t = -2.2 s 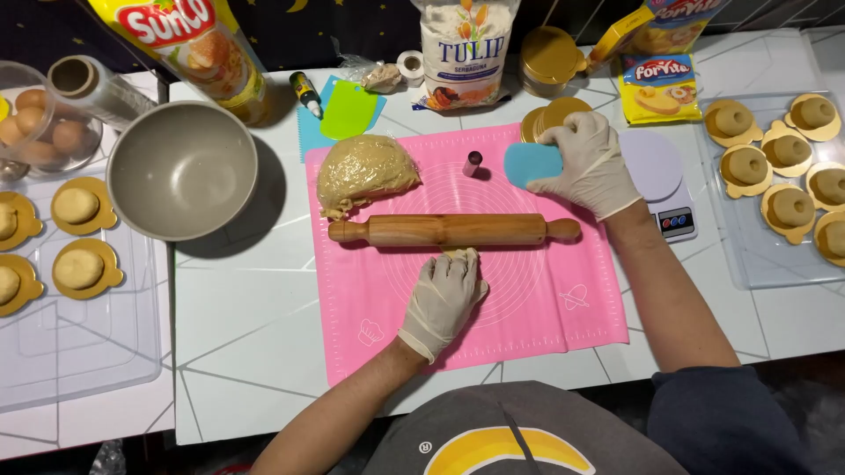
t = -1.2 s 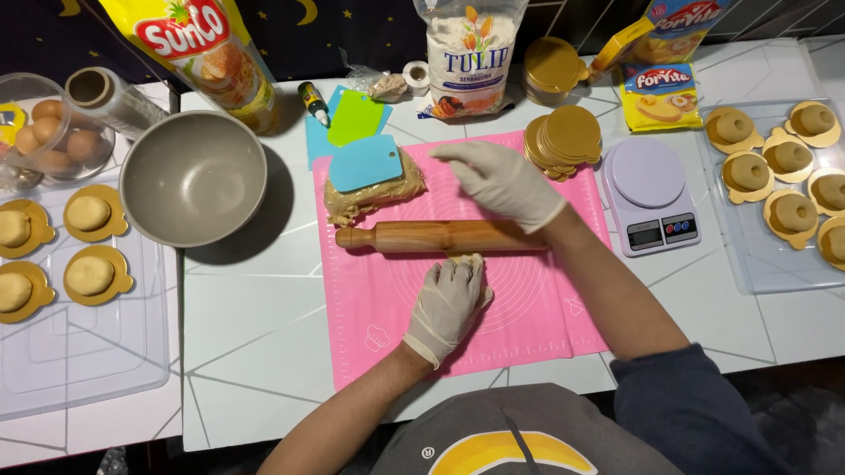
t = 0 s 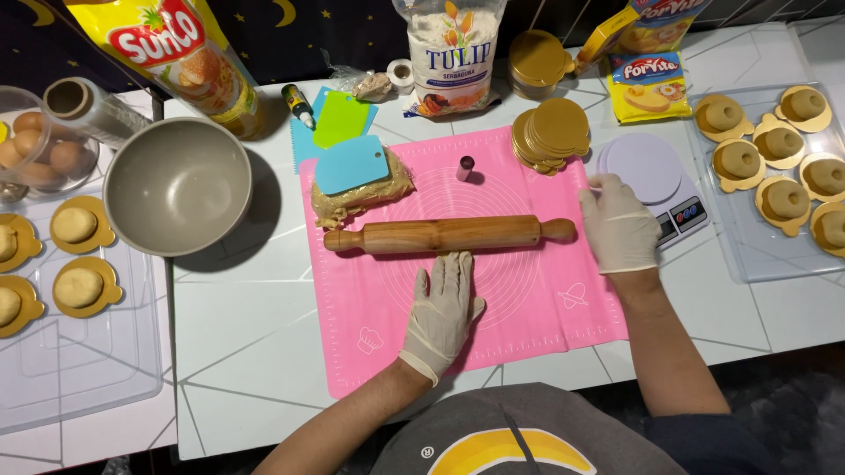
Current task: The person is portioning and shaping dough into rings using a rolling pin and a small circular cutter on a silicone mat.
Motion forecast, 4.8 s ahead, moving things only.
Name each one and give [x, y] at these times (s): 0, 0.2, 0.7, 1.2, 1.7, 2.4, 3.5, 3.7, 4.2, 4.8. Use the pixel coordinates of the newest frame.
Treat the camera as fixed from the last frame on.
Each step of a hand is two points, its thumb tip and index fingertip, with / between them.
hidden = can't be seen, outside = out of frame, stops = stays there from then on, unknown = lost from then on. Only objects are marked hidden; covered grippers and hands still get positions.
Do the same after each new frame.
wooden rolling pin: [450, 235] [449, 236] [454, 263] [451, 262] [442, 227] [450, 242] [445, 233] [443, 227] [451, 280] [444, 280]
small piece of dough: [454, 259] [455, 259] [456, 259] [457, 259] [459, 259] [459, 259] [458, 232] [457, 226] [459, 269] [452, 246]
left hand: [480, 294]/[467, 257] [489, 303]/[470, 261] [494, 329]/[466, 282] [452, 265]/[428, 231] [413, 197]/[399, 152] [422, 225]/[408, 179] [408, 213]/[396, 169] [407, 202]/[392, 155] [437, 295]/[417, 253] [460, 231]/[450, 230]
right hand: [583, 191]/[592, 187] [474, 231]/[472, 213] [465, 274]/[451, 238] [468, 281]/[448, 251] [469, 189]/[462, 162] [483, 214]/[473, 184] [483, 205]/[470, 179] [484, 196]/[474, 171] [496, 285]/[489, 261] [495, 283]/[490, 250]

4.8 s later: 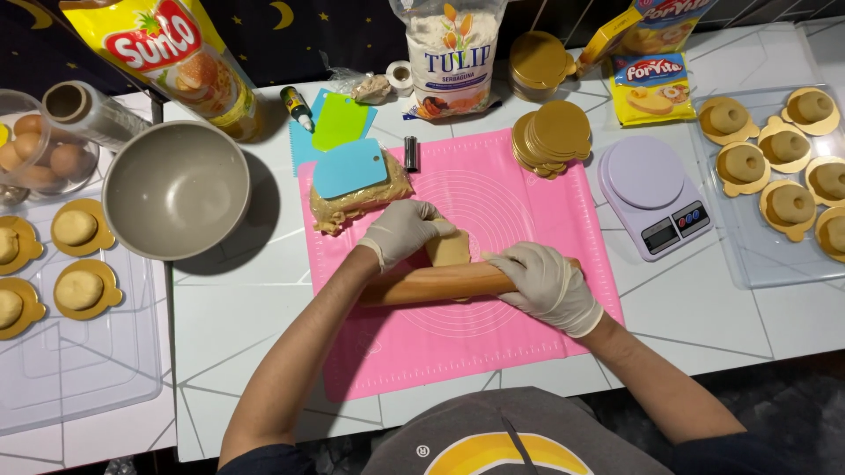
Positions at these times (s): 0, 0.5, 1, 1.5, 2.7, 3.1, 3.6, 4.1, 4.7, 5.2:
wooden rolling pin: [442, 282] [473, 307] [474, 309] [460, 264] [449, 264] [440, 236] [449, 306] [447, 251] [440, 232] [450, 283]
small piece of dough: [450, 249] [470, 255] [457, 245] [454, 236] [454, 236] [452, 236] [452, 247] stops
left hand: [458, 234]/[448, 232] [481, 224]/[474, 219] [463, 215]/[460, 202] [436, 259]/[433, 217] [411, 283]/[402, 235] [392, 215]/[381, 170] [414, 325]/[406, 278] [409, 275]/[391, 231] [398, 236]/[391, 190] [434, 309]/[423, 254]
right hand: [494, 287]/[488, 254] [535, 306]/[519, 276] [520, 284]/[512, 266] [502, 269]/[501, 240] [493, 266]/[481, 224] [479, 217]/[468, 183] [502, 318]/[501, 285] [495, 251]/[499, 215] [489, 215]/[474, 184] [496, 289]/[504, 238]

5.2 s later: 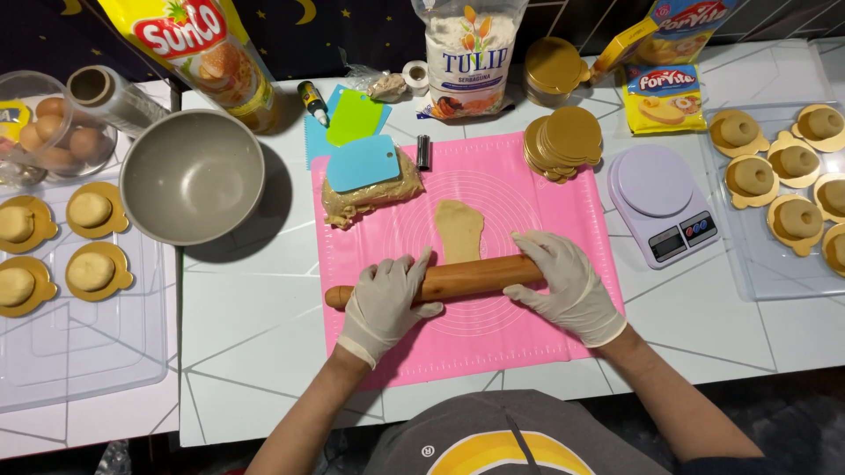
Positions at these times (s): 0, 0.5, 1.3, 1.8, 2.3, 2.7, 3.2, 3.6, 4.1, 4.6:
wooden rolling pin: [456, 281] [313, 210] [277, 249] stops
small piece of dough: [459, 243] [459, 243] [464, 248] [480, 244] [477, 225] [455, 222] [454, 211] [462, 225] [458, 221] [451, 224]
left hand: [438, 307]/[430, 251] [328, 274]/[289, 254] [307, 245]/[251, 217] [483, 237]/[483, 233] [462, 237]/[460, 233] [456, 227]/[455, 212] [475, 220]/[469, 209] [445, 232]/[443, 203] [480, 248]/[475, 218] [453, 231]/[461, 207]
right hand: [502, 289]/[512, 238] [553, 249]/[569, 220] [453, 225]/[458, 206] [471, 214]/[471, 202] [489, 187]/[482, 178] [469, 205]/[453, 196] [448, 232]/[451, 212] [458, 229]/[461, 208] [470, 217]/[472, 205] [446, 243]/[460, 195]

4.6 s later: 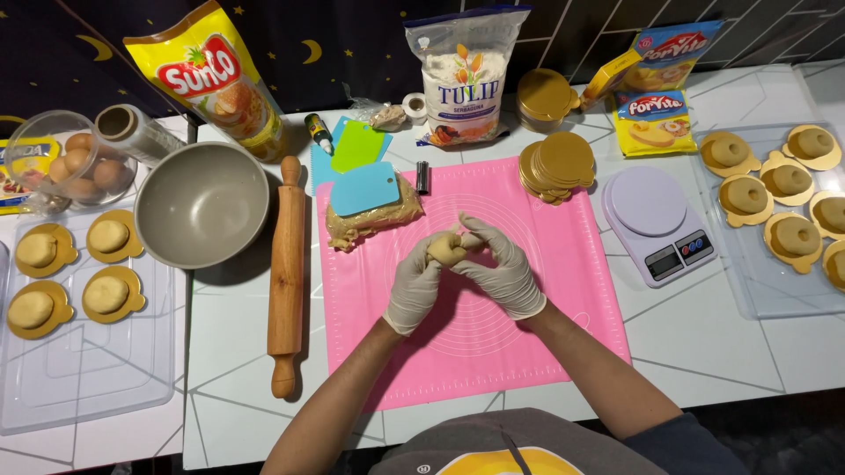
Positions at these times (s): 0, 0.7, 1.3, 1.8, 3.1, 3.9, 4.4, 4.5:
left hand: [454, 254]/[460, 231] [457, 256]/[428, 215] [470, 270]/[431, 216] [436, 245]/[441, 218] [475, 258]/[460, 227] [466, 253]/[456, 243] [458, 272]/[435, 213] [454, 261]/[447, 215]
right hand: [447, 266]/[460, 219] [449, 263]/[448, 241] [448, 263]/[449, 241] [453, 257]/[453, 237] [458, 264]/[461, 230] [462, 261]/[450, 249] [453, 260]/[458, 226] [457, 257]/[462, 227]

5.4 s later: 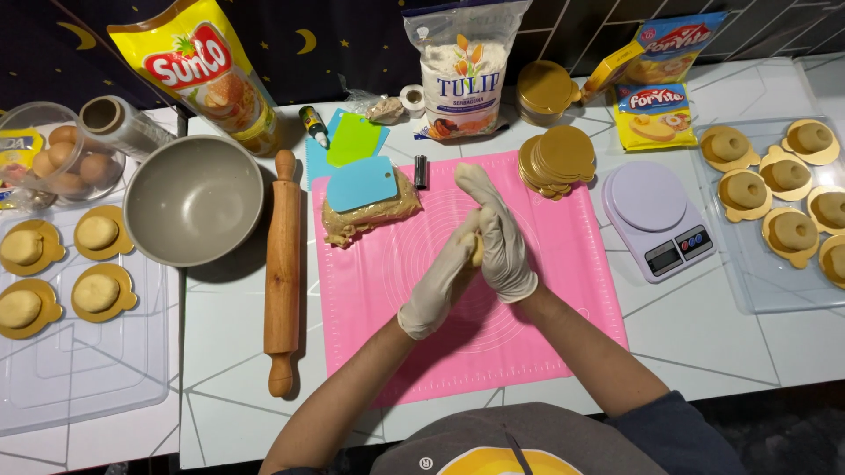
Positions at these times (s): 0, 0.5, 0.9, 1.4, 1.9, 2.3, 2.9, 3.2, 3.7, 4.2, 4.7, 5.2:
small piece of dough: [477, 249] [473, 239] [471, 240] [442, 249] [465, 250] [479, 251] [445, 256] [473, 249] [450, 248] [459, 258] [460, 247] [439, 252]
left hand: [467, 237]/[476, 206] [452, 217]/[439, 169] [440, 192]/[434, 151] [409, 200]/[395, 146] [424, 220]/[417, 162] [451, 230]/[439, 177] [433, 201]/[410, 149] [423, 222]/[405, 156] [432, 200]/[411, 149] [415, 213]/[422, 168] [455, 243]/[433, 182] [426, 199]/[419, 156]
right hand: [489, 208]/[460, 175] [464, 194]/[444, 146] [496, 204]/[472, 148] [451, 254]/[438, 187] [471, 262]/[448, 197] [516, 218]/[482, 138] [454, 237]/[447, 179] [487, 220]/[477, 144] [465, 232]/[455, 174] [470, 244]/[461, 165] [448, 253]/[445, 182] [452, 260]/[445, 189]

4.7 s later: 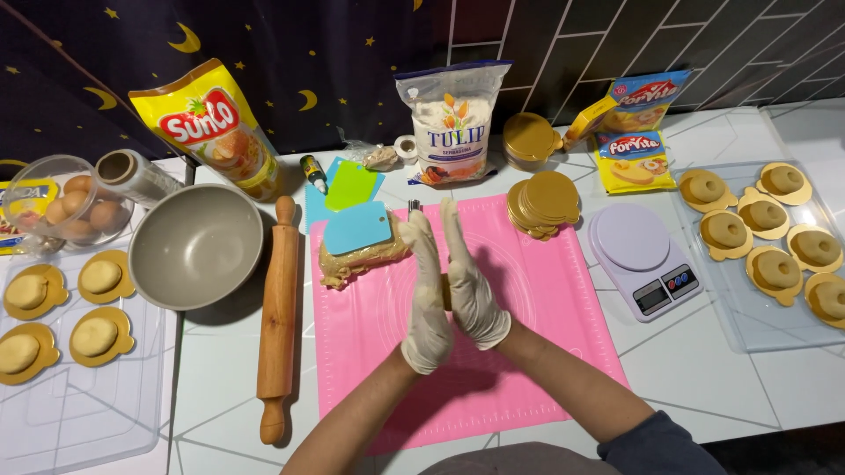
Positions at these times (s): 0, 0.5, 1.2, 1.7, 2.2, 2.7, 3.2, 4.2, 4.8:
small piece of dough: [446, 292] [427, 296] [439, 303] [437, 302] [444, 297] [449, 292] [425, 289] hidden [431, 291]
left hand: [441, 288]/[420, 230] [415, 244]/[408, 206] [444, 268]/[413, 220] [418, 258]/[399, 204] [460, 281]/[425, 227] [432, 279]/[415, 225] [411, 270]/[398, 214] [418, 275]/[411, 234] [406, 264]/[395, 225]
right hand: [434, 297]/[431, 230] [437, 304]/[430, 237] [443, 279]/[432, 222] [444, 324]/[430, 246] [458, 296]/[444, 230] [448, 275]/[443, 212] [433, 293]/[427, 235] [432, 291]/[427, 233] [431, 273]/[420, 228]

